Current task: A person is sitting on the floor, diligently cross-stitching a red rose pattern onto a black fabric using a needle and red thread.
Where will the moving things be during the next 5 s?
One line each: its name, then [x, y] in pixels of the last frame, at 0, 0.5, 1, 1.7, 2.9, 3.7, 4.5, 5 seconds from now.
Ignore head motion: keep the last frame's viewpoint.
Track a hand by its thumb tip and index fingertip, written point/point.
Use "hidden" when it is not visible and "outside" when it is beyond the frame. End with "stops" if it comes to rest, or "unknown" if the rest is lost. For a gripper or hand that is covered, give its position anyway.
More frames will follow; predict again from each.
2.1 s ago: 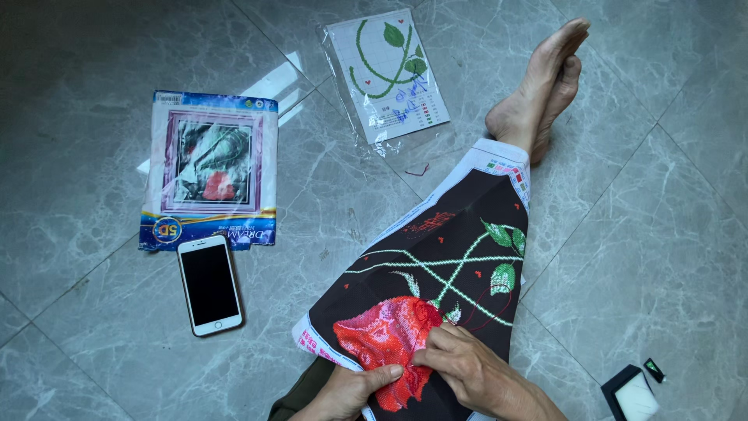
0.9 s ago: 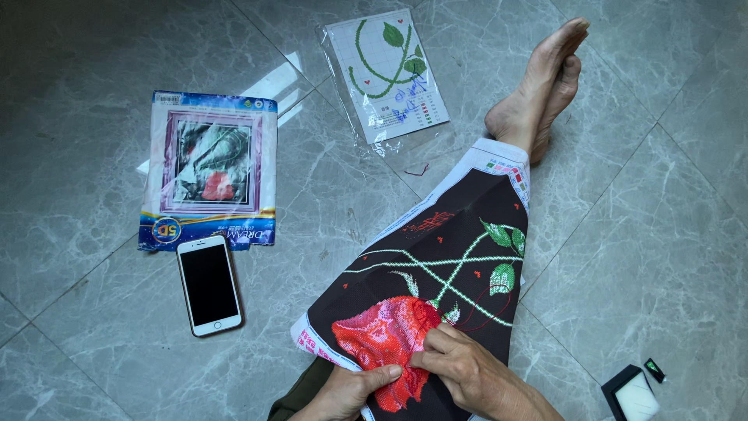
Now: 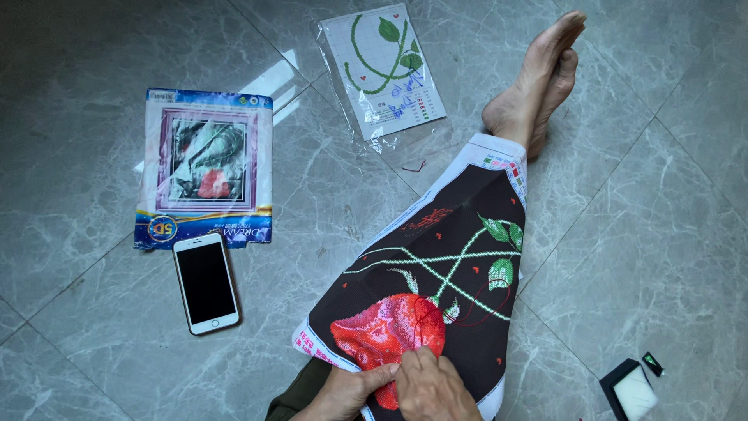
needle with red thread: [401, 361] [409, 356] [410, 354] [409, 360] [410, 369] [418, 366] [408, 368] [409, 370]
left hand: [400, 366]/[394, 329] [403, 371]/[401, 330] [403, 370]/[397, 330] [403, 373]/[397, 326] [404, 374]/[405, 338] stops
right hand: [402, 372]/[405, 374] [423, 359]/[411, 361] [423, 353]/[409, 361] [420, 351]/[404, 366] [414, 369]/[408, 372] [422, 370]/[417, 364] [419, 369]/[411, 369] [426, 363]/[408, 370]

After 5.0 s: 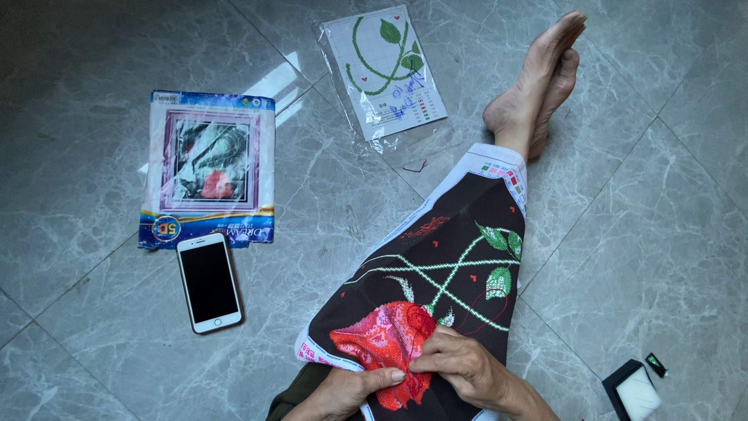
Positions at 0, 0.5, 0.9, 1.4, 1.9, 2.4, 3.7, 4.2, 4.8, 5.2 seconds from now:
needle with red thread: [410, 367] [411, 367] [410, 367] [408, 366] [411, 368] [411, 368] [406, 407] [432, 399] [459, 391] [419, 392]
right hand: [427, 361]/[409, 367] [429, 359]/[410, 368] [429, 359]/[410, 367] [426, 362]/[407, 368] [425, 367]/[412, 369] [426, 365]/[412, 369] outside unknown

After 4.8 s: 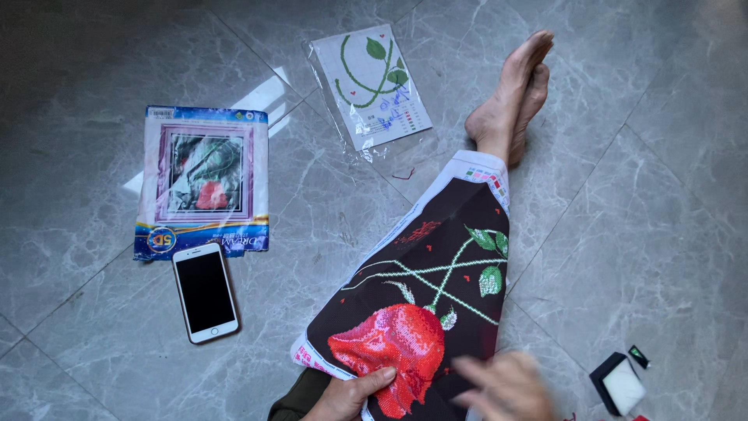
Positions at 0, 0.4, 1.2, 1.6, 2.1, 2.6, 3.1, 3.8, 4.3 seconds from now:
needle with red thread: [453, 385] [415, 386] [462, 332] [404, 370] [415, 359] [413, 368] stops
right hand: [465, 398]/[468, 362] [416, 390]/[418, 388] [467, 348]/[465, 327] [420, 370]/[403, 368] [426, 367]/[414, 359] [432, 369]/[415, 367] [430, 371]/[413, 368] [411, 377]/[412, 371] [427, 373]/[412, 366]

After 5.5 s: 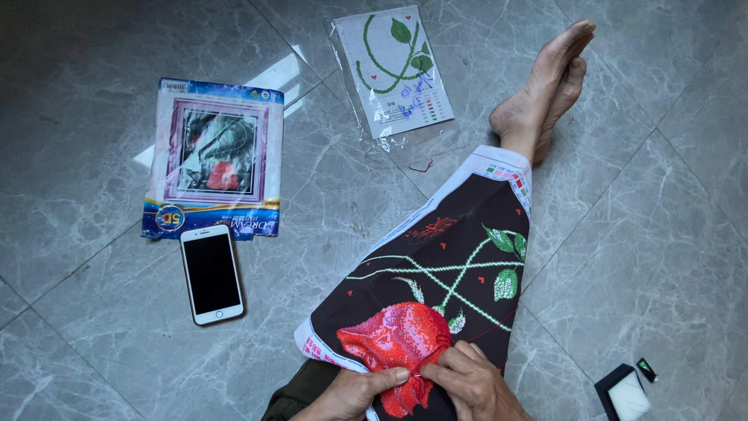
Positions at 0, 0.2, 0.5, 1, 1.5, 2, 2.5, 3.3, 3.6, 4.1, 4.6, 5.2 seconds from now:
right hand: [437, 378]/[419, 370] [433, 383]/[417, 370] [436, 373]/[419, 368] [434, 370]/[416, 366] [434, 373]/[418, 369] [425, 368]/[422, 371] [410, 358]/[434, 365] [434, 360]/[419, 370] [433, 359]/[419, 372] [427, 363]/[418, 373] stops

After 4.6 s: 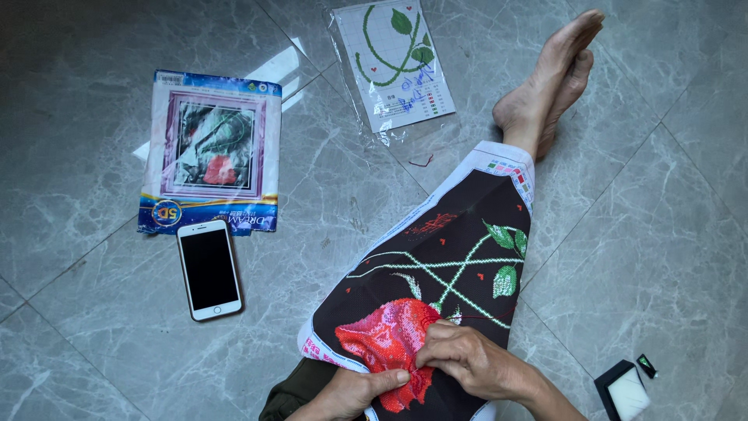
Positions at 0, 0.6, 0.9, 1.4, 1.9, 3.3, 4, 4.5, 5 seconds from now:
needle with red thread: [415, 366] [415, 366] [415, 366] [415, 366] [416, 368] hidden hidden [441, 374] [416, 381]
left hand: [409, 372]/[410, 338] [410, 372]/[409, 333] [410, 372]/[413, 337] [410, 373]/[413, 338] [411, 372]/[413, 339] [399, 359]/[404, 327] [401, 358]/[406, 328] [399, 357]/[400, 326] [408, 371]/[409, 345]

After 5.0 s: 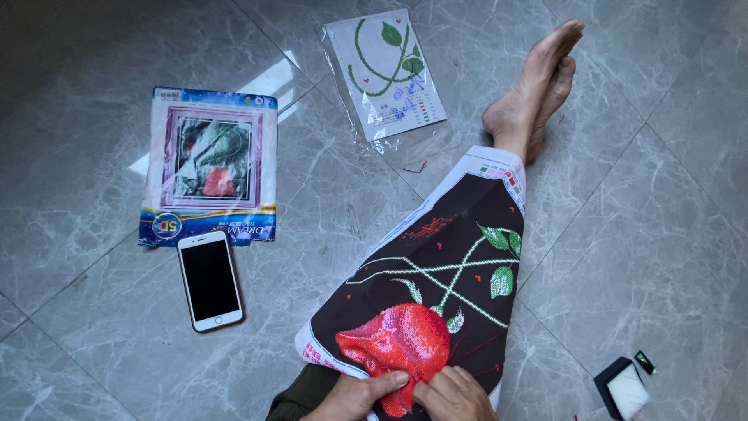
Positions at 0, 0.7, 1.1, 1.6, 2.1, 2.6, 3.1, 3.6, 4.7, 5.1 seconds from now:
needle with red thread: [416, 385] [445, 335] [423, 378] [421, 375] [419, 374] [417, 373] [412, 369] [416, 365] [423, 374] [420, 371]
right hand: [420, 384]/[415, 390] [456, 347]/[447, 332] [433, 378]/[426, 378] [426, 379]/[423, 376] [428, 377]/[423, 374] [429, 378]/[422, 371] [416, 373]/[420, 381] [422, 380]/[418, 370] [440, 376]/[426, 372] [432, 374]/[422, 369]

